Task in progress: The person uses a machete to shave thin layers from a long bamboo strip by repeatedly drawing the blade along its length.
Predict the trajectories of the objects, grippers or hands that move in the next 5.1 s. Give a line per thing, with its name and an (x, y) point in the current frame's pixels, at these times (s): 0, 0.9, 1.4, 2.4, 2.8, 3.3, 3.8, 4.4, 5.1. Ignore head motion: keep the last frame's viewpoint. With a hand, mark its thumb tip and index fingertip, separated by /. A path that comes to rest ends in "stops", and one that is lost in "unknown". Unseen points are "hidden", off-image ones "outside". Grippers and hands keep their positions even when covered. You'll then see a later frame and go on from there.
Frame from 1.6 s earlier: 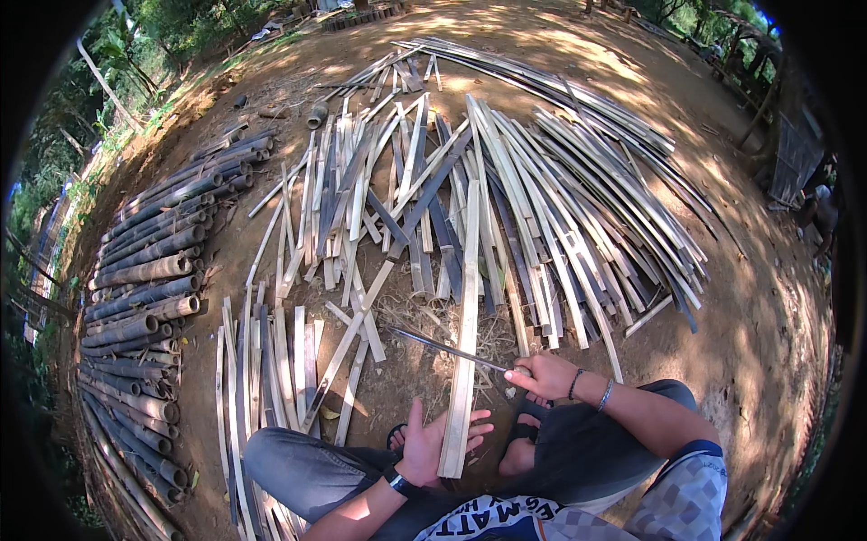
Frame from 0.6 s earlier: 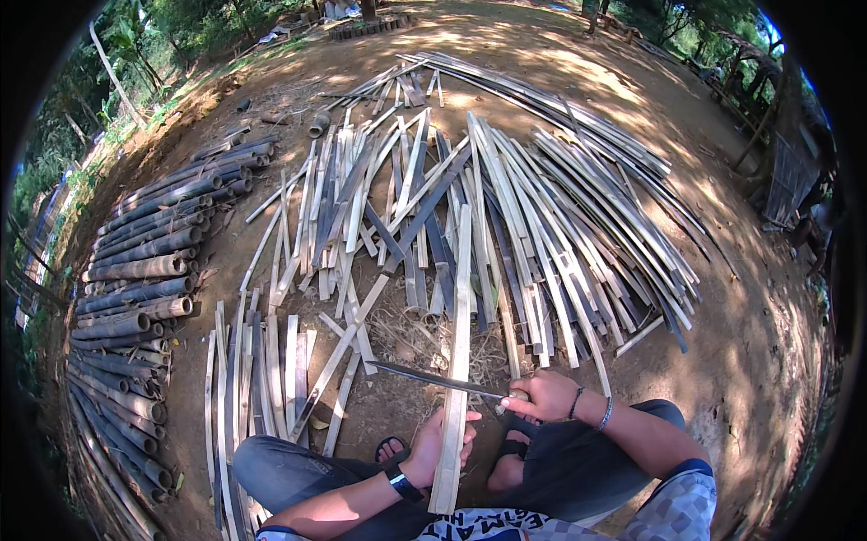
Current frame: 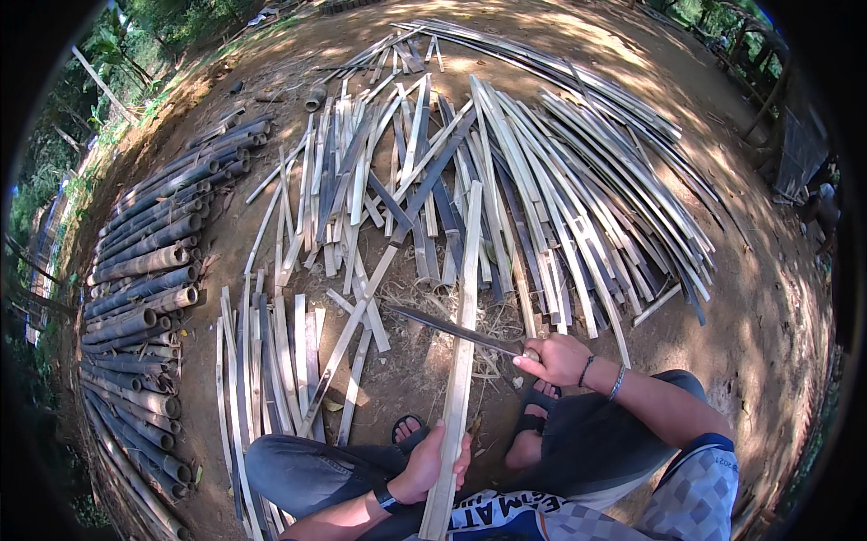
machete: (463, 333) (470, 326) (458, 356) (473, 321) (471, 308) (472, 320) (466, 312) (476, 303) (472, 291)
left hand: (443, 422)/(467, 451) (441, 428)/(465, 456) (440, 426)/(464, 456) (439, 425)/(462, 453) (439, 424)/(462, 452) (439, 424)/(461, 454) (436, 421)/(458, 451) (439, 423)/(462, 451) (416, 416)/(456, 439)
right hand: (517, 364)/(532, 362) (524, 354)/(541, 354) (520, 357)/(535, 351) (525, 342)/(541, 338) (523, 340)/(537, 333) (524, 336)/(540, 333) (518, 336)/(531, 330) (519, 328)/(536, 328) (513, 318)/(533, 320)

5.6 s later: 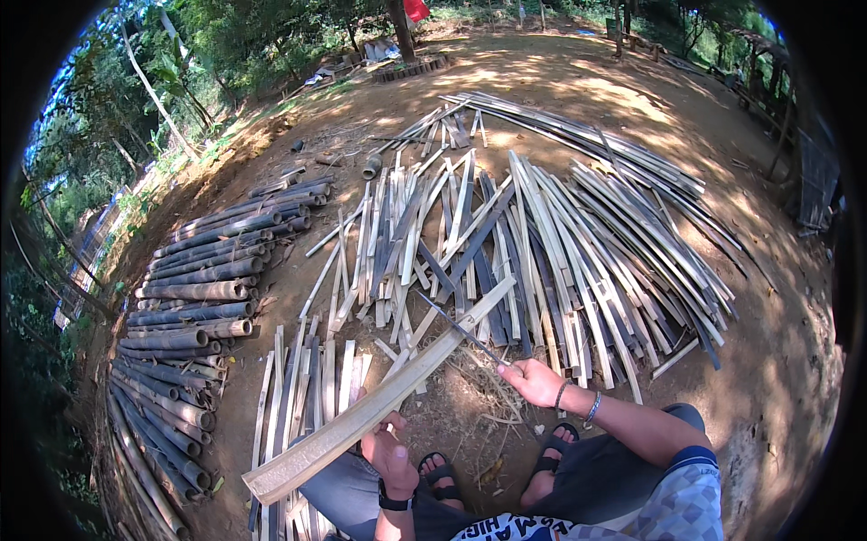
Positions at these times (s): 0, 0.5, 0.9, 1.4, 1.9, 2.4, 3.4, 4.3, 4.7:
long pale bamboo strip: (393, 390) (392, 355) (407, 362) stops
machete: (467, 334) (471, 333) (442, 352) (469, 335) (430, 358) (465, 335) (421, 361) (411, 366) (421, 361)
left hand: (388, 446)/(376, 400) (269, 380)/(328, 388) (273, 427)/(340, 422) (278, 416)/(340, 416) (270, 418)/(331, 422) (263, 419)/(324, 429) (253, 430)/(315, 433) (238, 431)/(299, 435) (241, 431)/(300, 435)
right hand: (499, 369)/(515, 386) (494, 397)/(507, 396) (486, 402)/(494, 408) (491, 387)/(498, 396) (481, 397)/(490, 402) (487, 390)/(496, 398) (470, 414)/(480, 413) stops

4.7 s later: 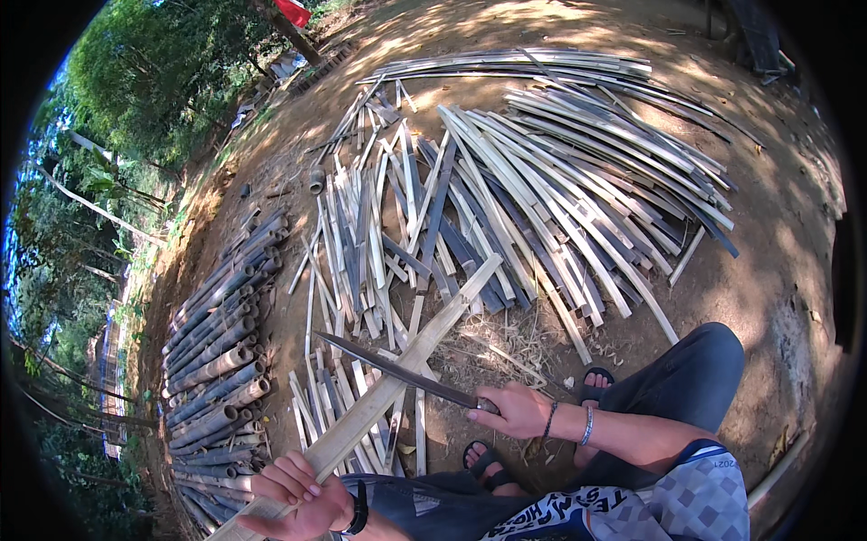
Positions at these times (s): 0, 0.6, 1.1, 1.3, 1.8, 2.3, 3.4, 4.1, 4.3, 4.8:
long pale bamboo strip: (375, 400) (387, 403) (399, 400) (405, 400) (399, 401) (401, 438) (383, 444) (376, 446) (370, 449) (364, 447)
machete: (406, 375) (452, 318) (451, 335) (444, 342) (463, 323) (412, 429) (437, 400) (452, 382) (415, 417) (429, 406)
left hand: (239, 520)/(292, 507) (247, 534)/(303, 516) outside/(326, 528) outside/(329, 530) outside/(312, 529) outside outside outside outside (182, 527)/(227, 535)
right hand: (474, 408)/(491, 403) (490, 369)/(504, 375) (488, 383)/(503, 388) (489, 384)/(505, 386) (494, 368)/(510, 379) (476, 459)/(493, 456) (478, 437)/(493, 441) (487, 421)/(504, 426) (471, 450)/(489, 452) (482, 437)/(499, 437)

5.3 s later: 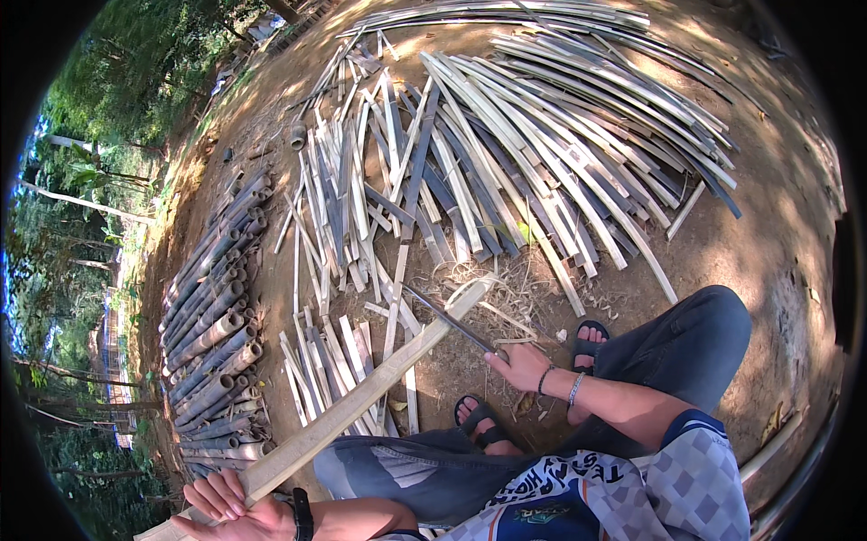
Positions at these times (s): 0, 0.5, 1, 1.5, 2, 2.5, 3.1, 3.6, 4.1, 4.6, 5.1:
long pale bamboo strip: (345, 410) (344, 406) (350, 400) (346, 399) (353, 392) (358, 390) (371, 405) (371, 405) (380, 408) stops
machete: (454, 323) (439, 338) (465, 321) (473, 320) (485, 307) (490, 310) (462, 340) (426, 340) (390, 373) (404, 356) (452, 325)
left hand: (171, 512)/(213, 516) (171, 513)/(211, 516) (169, 509)/(211, 514) (169, 506)/(208, 509) (165, 498)/(205, 503) (166, 505)/(206, 509) outside outside outside outside outside
right hand: (483, 361)/(501, 372) (479, 373)/(498, 382) (492, 354)/(511, 368) (492, 349)/(509, 364) (502, 341)/(518, 357) (504, 342)/(521, 360) (476, 374)/(491, 388) (469, 384)/(479, 393) (456, 419)/(470, 417) (462, 400)/(476, 406) (484, 369)/(499, 380)

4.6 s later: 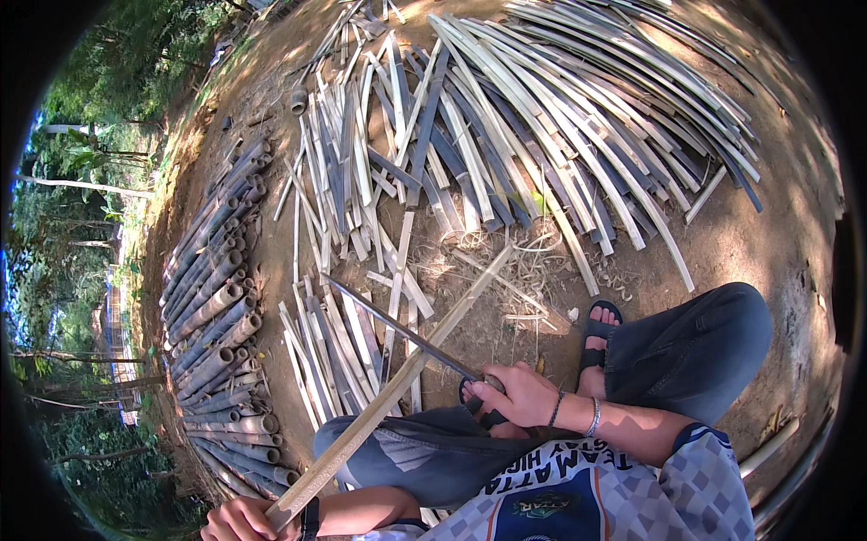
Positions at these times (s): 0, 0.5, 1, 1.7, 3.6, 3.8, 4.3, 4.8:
long pale bamboo strip: (387, 395) (392, 396) (388, 394) (392, 379) (393, 345) (317, 404) (235, 493) (268, 447)
machete: (410, 335) (463, 301) (422, 321) (434, 312) (441, 288) (466, 290) (460, 281) (455, 296)
left hand: outside outside outside outside outside/(230, 529) (189, 534)/(229, 520) (196, 524)/(242, 511) (183, 513)/(228, 503)
right hand: (472, 386)/(486, 390) (496, 351)/(511, 362) (479, 373)/(493, 382) (489, 354)/(505, 364) (498, 343)/(509, 355) (502, 329)/(501, 336) (514, 340)/(519, 348) (507, 346)/(515, 349)

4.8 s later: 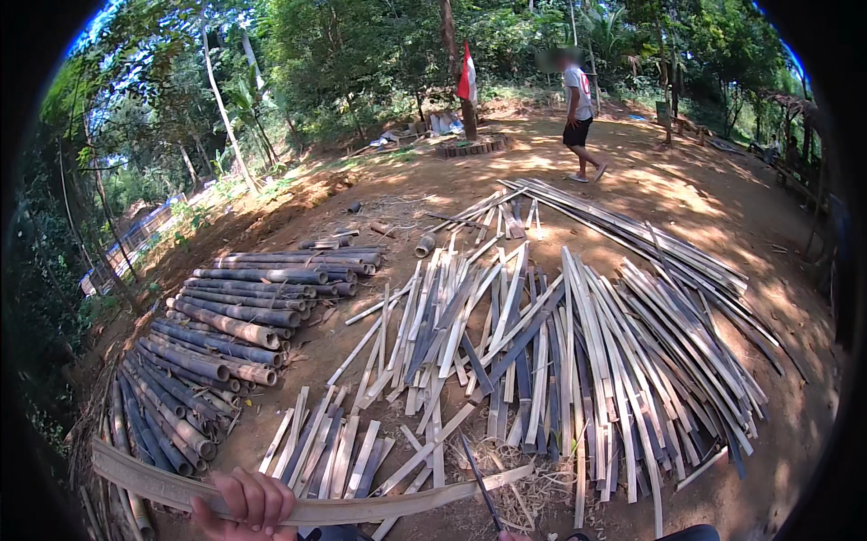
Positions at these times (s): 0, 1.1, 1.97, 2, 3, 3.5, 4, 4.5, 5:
long pale bamboo strip: (339, 511) (373, 504) (378, 506) (381, 505) (389, 503) (396, 505) (397, 503) (400, 505) (407, 503)
machete: (481, 486) (482, 489) (495, 486) (496, 485) (478, 488) (505, 483) stops
left hand: (184, 493)/(237, 519) (169, 473)/(207, 504) (175, 487)/(211, 511) (178, 490)/(212, 513) (178, 480)/(212, 506) (180, 489)/(216, 515) (178, 482)/(212, 510) stops
right hand: (502, 535)/outside (497, 533)/outside (500, 524)/(499, 538) (497, 525)/(497, 539) (492, 531)/outside (508, 520)/(507, 534) stops

